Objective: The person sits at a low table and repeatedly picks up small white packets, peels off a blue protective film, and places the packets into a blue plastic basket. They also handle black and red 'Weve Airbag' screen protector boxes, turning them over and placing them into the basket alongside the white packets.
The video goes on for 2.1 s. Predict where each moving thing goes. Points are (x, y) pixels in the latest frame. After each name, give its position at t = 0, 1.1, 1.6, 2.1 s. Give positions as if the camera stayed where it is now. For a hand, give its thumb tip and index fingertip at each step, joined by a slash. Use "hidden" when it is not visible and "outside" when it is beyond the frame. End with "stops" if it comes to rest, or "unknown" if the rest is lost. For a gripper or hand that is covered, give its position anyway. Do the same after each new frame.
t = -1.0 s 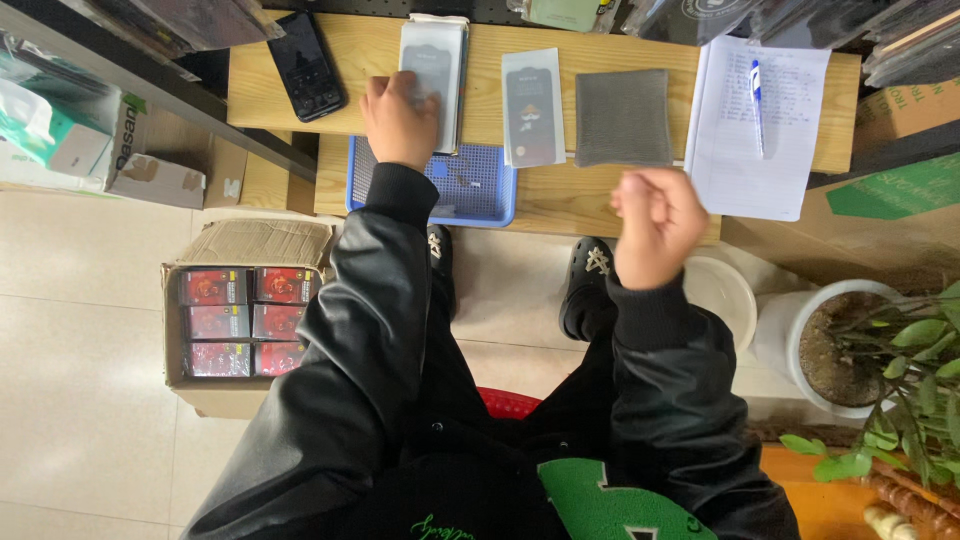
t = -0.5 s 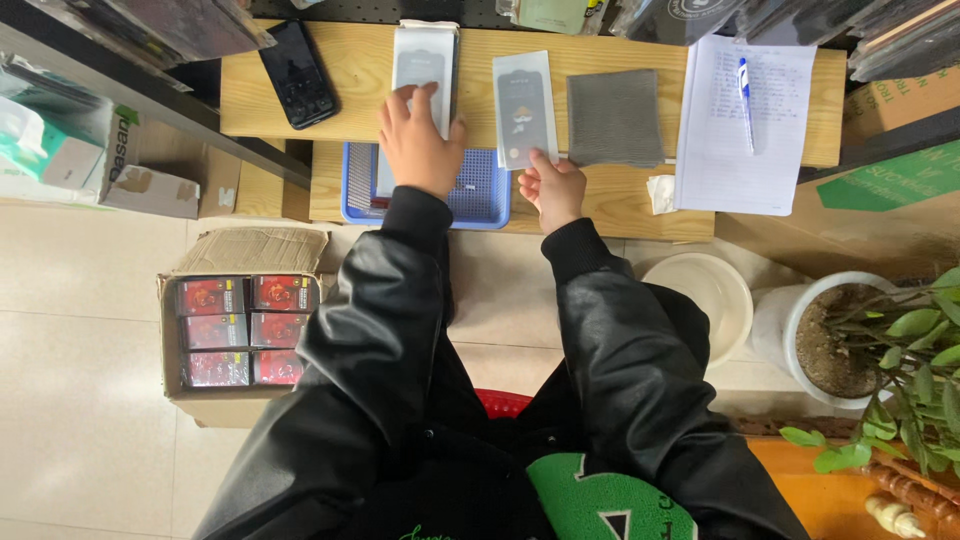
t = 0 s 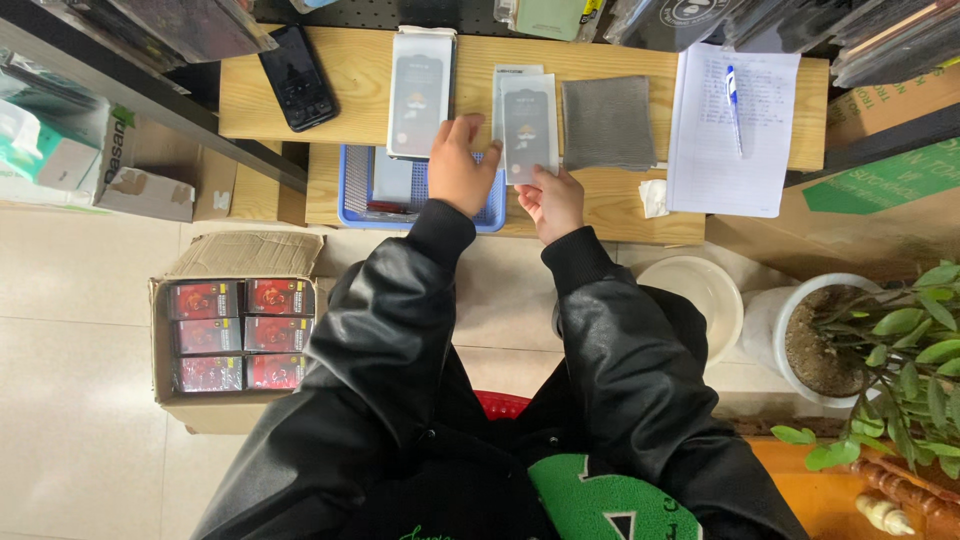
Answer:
white screen protector packets: (526, 125) (508, 139) stops
left hand: (495, 150)/(481, 125) (507, 117)/(521, 127) (502, 113)/(516, 124) (504, 110)/(525, 121)
right hand: (535, 168)/(538, 173) (626, 255)/(639, 255) unknown

